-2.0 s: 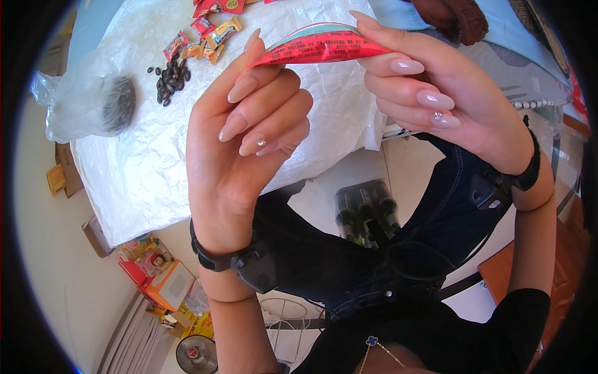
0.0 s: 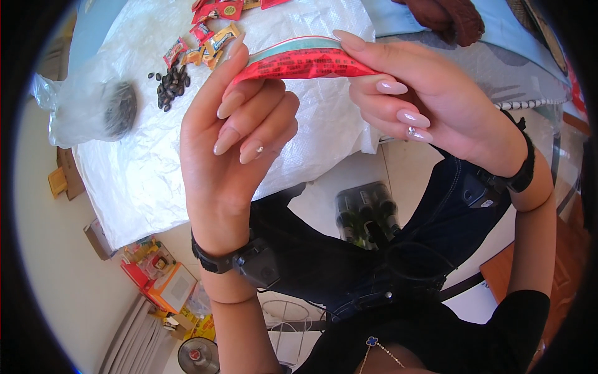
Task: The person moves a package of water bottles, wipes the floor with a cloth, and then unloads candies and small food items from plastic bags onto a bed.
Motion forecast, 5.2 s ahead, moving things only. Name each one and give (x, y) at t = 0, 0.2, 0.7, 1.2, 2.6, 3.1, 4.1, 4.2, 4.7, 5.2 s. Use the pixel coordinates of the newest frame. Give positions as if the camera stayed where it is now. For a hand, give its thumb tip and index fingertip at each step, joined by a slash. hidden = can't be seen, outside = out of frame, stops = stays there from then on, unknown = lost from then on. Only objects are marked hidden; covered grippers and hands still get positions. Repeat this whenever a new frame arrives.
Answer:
red wrapped candy with cartoon figure: (306, 61) (306, 60) (297, 70) (300, 86) (303, 106) (310, 104) (296, 114) stops
left hand: (231, 48)/(209, 120) (231, 46)/(211, 120) (220, 47)/(200, 138) (204, 60)/(196, 163) (235, 129)/(220, 91) (238, 109)/(231, 79) (221, 114)/(230, 91) (219, 115)/(231, 95) (213, 120)/(240, 104) (212, 111)/(237, 97)
right hand: (350, 29)/(409, 90) (350, 32)/(407, 91) (351, 36)/(407, 103) (366, 35)/(377, 115) (384, 65)/(407, 126) (386, 59)/(403, 126) (373, 61)/(380, 125) (371, 63)/(378, 126) (371, 62)/(371, 124) (376, 62)/(377, 132)

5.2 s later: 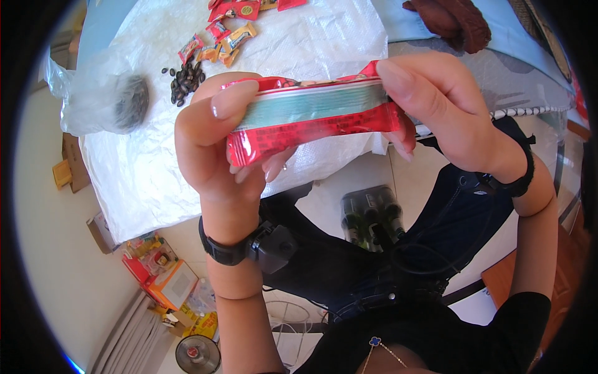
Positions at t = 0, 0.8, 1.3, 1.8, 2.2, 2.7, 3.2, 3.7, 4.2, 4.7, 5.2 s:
red wrapped candy with cartoon figure: (314, 112) (325, 100) (334, 100) (337, 96) (338, 96) (341, 97) (341, 99) (342, 99) (338, 93) (332, 92) (327, 72)
left hand: (231, 106)/(256, 93) (249, 95)/(274, 92) (272, 94)/(292, 97) (277, 86)/(296, 93) (277, 83)/(293, 93) (282, 86)/(298, 100) (280, 87)/(295, 105) (286, 84)/(298, 105) (282, 71)/(295, 96) (280, 68)/(291, 97) (338, 77)/(299, 96)
right hand: (395, 66)/(390, 133) (378, 45)/(389, 135) (368, 44)/(375, 127) (373, 42)/(350, 111) (374, 40)/(363, 113) (374, 47)/(383, 118) (375, 54)/(350, 102) (374, 58)/(349, 102) (371, 57)/(340, 97) (365, 67)/(336, 98) (360, 64)/(329, 68)

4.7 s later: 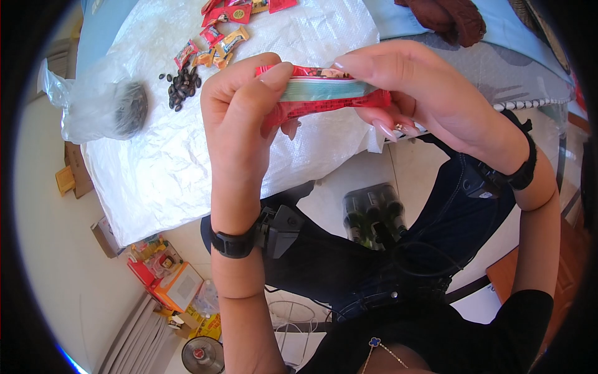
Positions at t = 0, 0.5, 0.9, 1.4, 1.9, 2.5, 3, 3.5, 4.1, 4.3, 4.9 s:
red wrapped candy with cartoon figure: (322, 92) (317, 73) (312, 69) (310, 63) (321, 64) (314, 58) (310, 56) (313, 52) (301, 74) (305, 73) (311, 68)
left hand: (271, 71)/(283, 99) (328, 77)/(291, 97) (324, 75)/(300, 51) (316, 74)/(300, 45) (325, 74)/(316, 33) (274, 45)/(312, 16) (201, 39)/outside (216, 41)/(299, 11) (291, 64)/(294, 21) (316, 69)/outside (295, 60)/(294, 8)
right hand: (353, 65)/(328, 97) (348, 63)/(319, 69) (343, 60)/(315, 55) (345, 75)/(314, 48) (349, 53)/(322, 51) (344, 72)/(342, 91) (342, 88)/(339, 111) (347, 71)/(359, 102) (354, 114)/(381, 83) (342, 122)/(357, 109) (348, 144)/(356, 118)

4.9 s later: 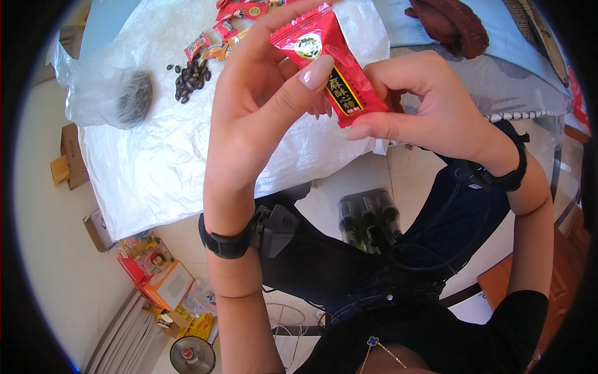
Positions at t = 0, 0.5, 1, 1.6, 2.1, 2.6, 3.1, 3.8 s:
red wrapped candy with cartoon figure: (329, 67) (334, 64) (332, 72) (323, 62) (335, 74) (341, 77) (195, 43) (225, 27)
left hand: (320, 57)/(317, 8) (359, 96)/(353, 64) (358, 104)/(354, 58) (343, 85)/(348, 42) (345, 108)/(353, 48) (346, 110)/(355, 46) (171, 50)/(197, 30) (205, 17)/(227, 13)
right hand: (358, 144)/(366, 120) (358, 127)/(393, 123) (362, 120)/(407, 112) (369, 76)/(385, 61) (372, 90)/(386, 66) (375, 77)/(393, 57) (364, 25)/outside (329, 21)/outside

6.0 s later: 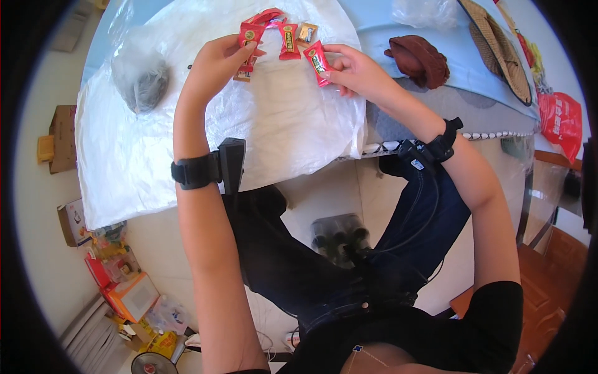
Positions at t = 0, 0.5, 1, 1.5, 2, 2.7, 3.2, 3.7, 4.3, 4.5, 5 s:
red wrapped candy with cartoon figure: (249, 45) (322, 85) (328, 109) (360, 120) (335, 67) (341, 124) (355, 125) (371, 135) (349, 118) (363, 122) (344, 96)
left hand: (255, 44)/(257, 45) (327, 91)/(325, 90) (325, 80)/(320, 83) (339, 90)/(340, 91) (320, 56)/(336, 81) (344, 103)/(326, 112) (346, 95)/(332, 110) (347, 102)/(340, 106) (341, 87)/(336, 94) (347, 105)/(346, 102) (309, 72)/(300, 81)
right hand: (325, 76)/(321, 53) (337, 78)/(337, 74) (334, 84)/(325, 81) (350, 75)/(334, 78) (359, 53)/(343, 44) (339, 100)/(337, 113) (339, 90)/(332, 109) (354, 89)/(340, 105) (339, 82)/(332, 99) (339, 81)/(333, 99) (343, 69)/(342, 74)

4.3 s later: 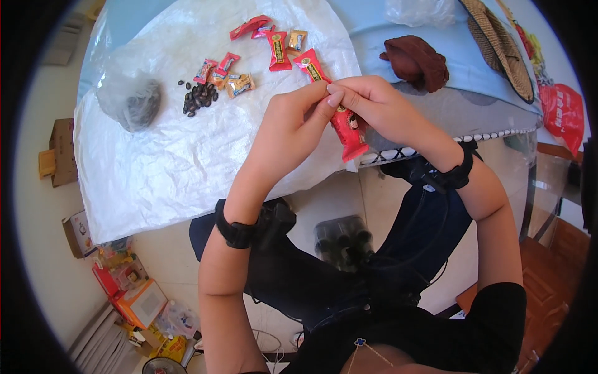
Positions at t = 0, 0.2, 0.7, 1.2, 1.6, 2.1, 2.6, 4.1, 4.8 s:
red wrapped candy with cartoon figure: (347, 129) (361, 132) (341, 104) (375, 136) (382, 139) (344, 104) (344, 99) (341, 94) (348, 100)
red wrapped candy with black label: (313, 70) (313, 70) (313, 70) (323, 72) (329, 81) (306, 72) (296, 68) stops
left hand: (337, 97)/(332, 104) (343, 115)/(343, 112) (304, 80)/(296, 89) (329, 92)/(311, 68) (327, 108)/(310, 72) (323, 81)/(295, 61) (335, 105)/(329, 107) (345, 120)/(336, 129) (353, 129)/(343, 136)
right hand: (335, 92)/(329, 109) (334, 89)/(329, 108) (338, 76)/(338, 81) (382, 80)/(371, 110) (399, 91)/(383, 124) (340, 76)/(343, 85) (330, 69)/(337, 82) (340, 59)/(329, 75) (344, 53)/(335, 71)

